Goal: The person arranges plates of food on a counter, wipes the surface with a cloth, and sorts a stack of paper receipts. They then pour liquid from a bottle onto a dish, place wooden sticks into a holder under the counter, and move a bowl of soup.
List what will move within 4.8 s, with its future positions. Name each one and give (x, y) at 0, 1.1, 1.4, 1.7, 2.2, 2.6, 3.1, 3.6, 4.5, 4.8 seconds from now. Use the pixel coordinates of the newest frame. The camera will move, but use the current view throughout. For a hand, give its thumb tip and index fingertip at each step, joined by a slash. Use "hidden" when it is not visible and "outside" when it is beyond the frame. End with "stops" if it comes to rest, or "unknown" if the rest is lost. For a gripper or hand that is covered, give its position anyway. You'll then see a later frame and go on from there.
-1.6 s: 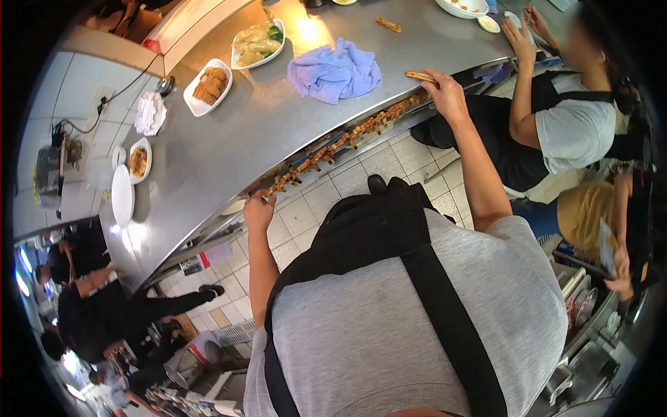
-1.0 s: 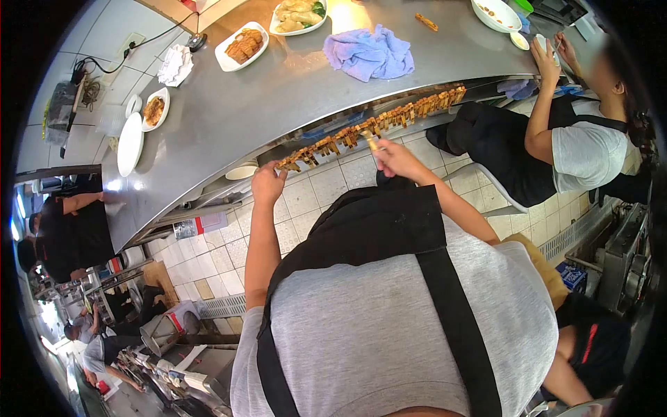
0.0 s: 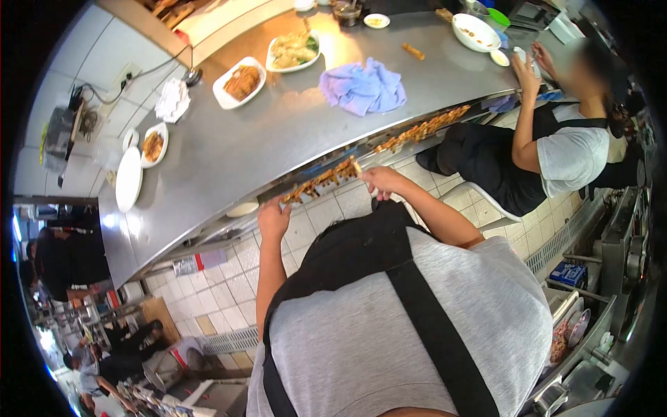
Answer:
wooden clothespin: (414, 51) (465, 118) (452, 137) (455, 123) (446, 123) (453, 121) hidden hidden hidden hidden
blue cleaning cloth: (353, 90) (353, 90) (353, 90) (353, 90) (353, 90) (353, 90) (353, 90) (349, 132) (392, 54) (393, 61)
blue cleaning cloth: (384, 82) (384, 82) (384, 82) (384, 82) (384, 82) (384, 82) (384, 82) (381, 121) (408, 49) (410, 71)
left hand: (289, 207)/(282, 198) (287, 201)/(282, 196) (287, 203)/(283, 196) (288, 203)/(283, 196) (288, 202)/(281, 196) (288, 201)/(282, 196) (299, 192)/(287, 188) (326, 252)/(318, 247) (229, 206)/(214, 202) (215, 173)/(202, 176)
right hand: (361, 177)/(365, 182) (465, 128)/(468, 126) (450, 143)/(450, 143) (453, 129)/(453, 129) (448, 129)/(447, 130) (453, 128)/(453, 128) (425, 104)/(422, 100) (366, 149)/(358, 140) (387, 67)/(388, 52) (382, 39)/(387, 29)

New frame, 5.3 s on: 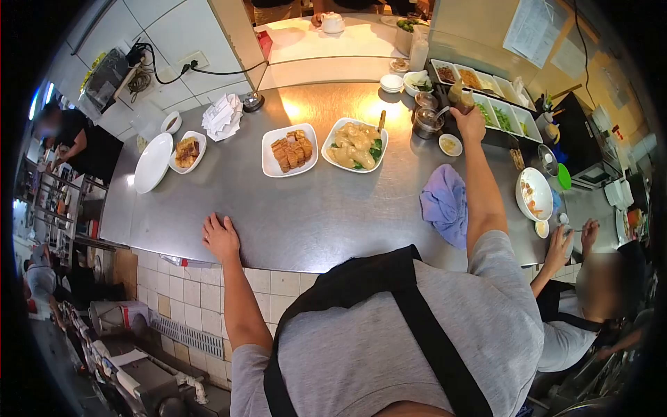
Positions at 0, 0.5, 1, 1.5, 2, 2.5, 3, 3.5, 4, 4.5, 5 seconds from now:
squeeze bottle of reddish-brown sauce: (461, 100) (413, 105) (384, 124) (391, 132) (472, 100) (463, 107) stops
squeeze bottle of dark sauce: (454, 93) (454, 93) (454, 93) (454, 93) (454, 93) (454, 93) (456, 94) (462, 76) (386, 146) (385, 130) (385, 133)
right hand: (452, 109)/(471, 108) (415, 117)/(413, 97) (393, 133)/(389, 121) (394, 146)/(394, 125) (467, 92)/(483, 86) (478, 88)/(472, 86) (454, 97)/(454, 89) (472, 56)/(463, 58) (389, 157)/(391, 140) (393, 141)/(396, 127) (391, 144)/(393, 128)

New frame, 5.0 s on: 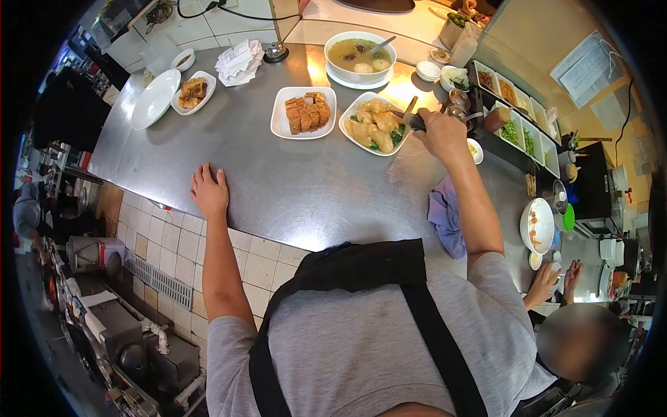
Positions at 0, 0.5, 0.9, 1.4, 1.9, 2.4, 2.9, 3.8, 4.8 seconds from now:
blue cleaning cloth: (445, 215) (445, 215) (445, 215) (445, 215) (445, 215) (445, 215) (457, 206) (436, 211) (347, 218)
blue cleaning cloth: (454, 238) (454, 238) (454, 238) (454, 238) (454, 238) (454, 238) (471, 216) (464, 228) (495, 199)
squeeze bottle of dark sauce: (414, 121) (458, 115) (514, 89) (493, 107) stops
square white plate of fried pork slices: (304, 113) (304, 113) (304, 113) (304, 113) (305, 112) (316, 125) (330, 134) stops
white dish of sauced food with greens: (375, 124) (375, 124) (375, 124) (375, 124) (375, 124) (384, 133) (398, 141) stops
left hand: (220, 171)/(206, 164) (220, 172)/(207, 164) (220, 171)/(206, 164) (219, 171)/(206, 164) (281, 131)/(272, 114) (289, 141)/(284, 122) (293, 139)/(291, 130) (301, 185)/(297, 172) (344, 238)/(346, 209)
right hand: (417, 135)/(423, 119) (451, 112)/(456, 99) (516, 77)/(521, 80) (501, 98)/(498, 99) (400, 163)/(402, 148) (413, 154)/(410, 138) (445, 206)/(452, 187) (413, 233)/(415, 223) (487, 209)/(491, 195)

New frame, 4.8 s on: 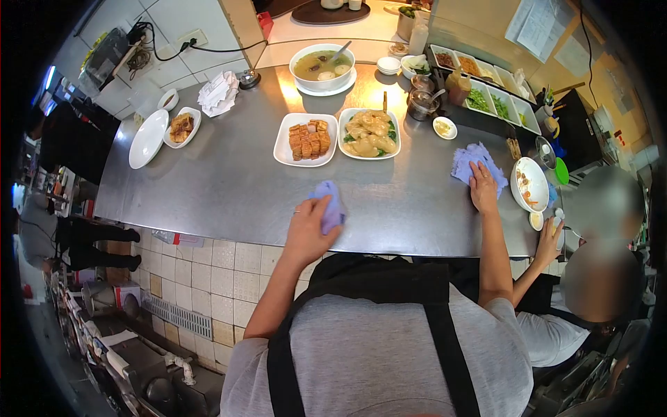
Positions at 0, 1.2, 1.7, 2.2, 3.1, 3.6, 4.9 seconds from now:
blue cleaning cloth: (328, 205) (405, 199) (390, 185) (389, 180) (327, 199) (242, 178) (425, 200)
white bowl of soup with spoon and saucer: (322, 68) (322, 68) (322, 68) (323, 68) (261, 102) (221, 138) (238, 146)
left hand: (332, 228)/(329, 200) (310, 204)/(309, 195) (279, 109)/(285, 109) (299, 83)/(301, 83) (244, 123)/(246, 124) (216, 163)/(218, 162) (226, 197)/(229, 193)
right hand: (472, 179)/(473, 165) (406, 209)/(411, 182) (381, 206)/(386, 182) (381, 200)/(387, 176) (331, 208)/(333, 190) (241, 165)/(243, 163) (393, 279)/(412, 266)

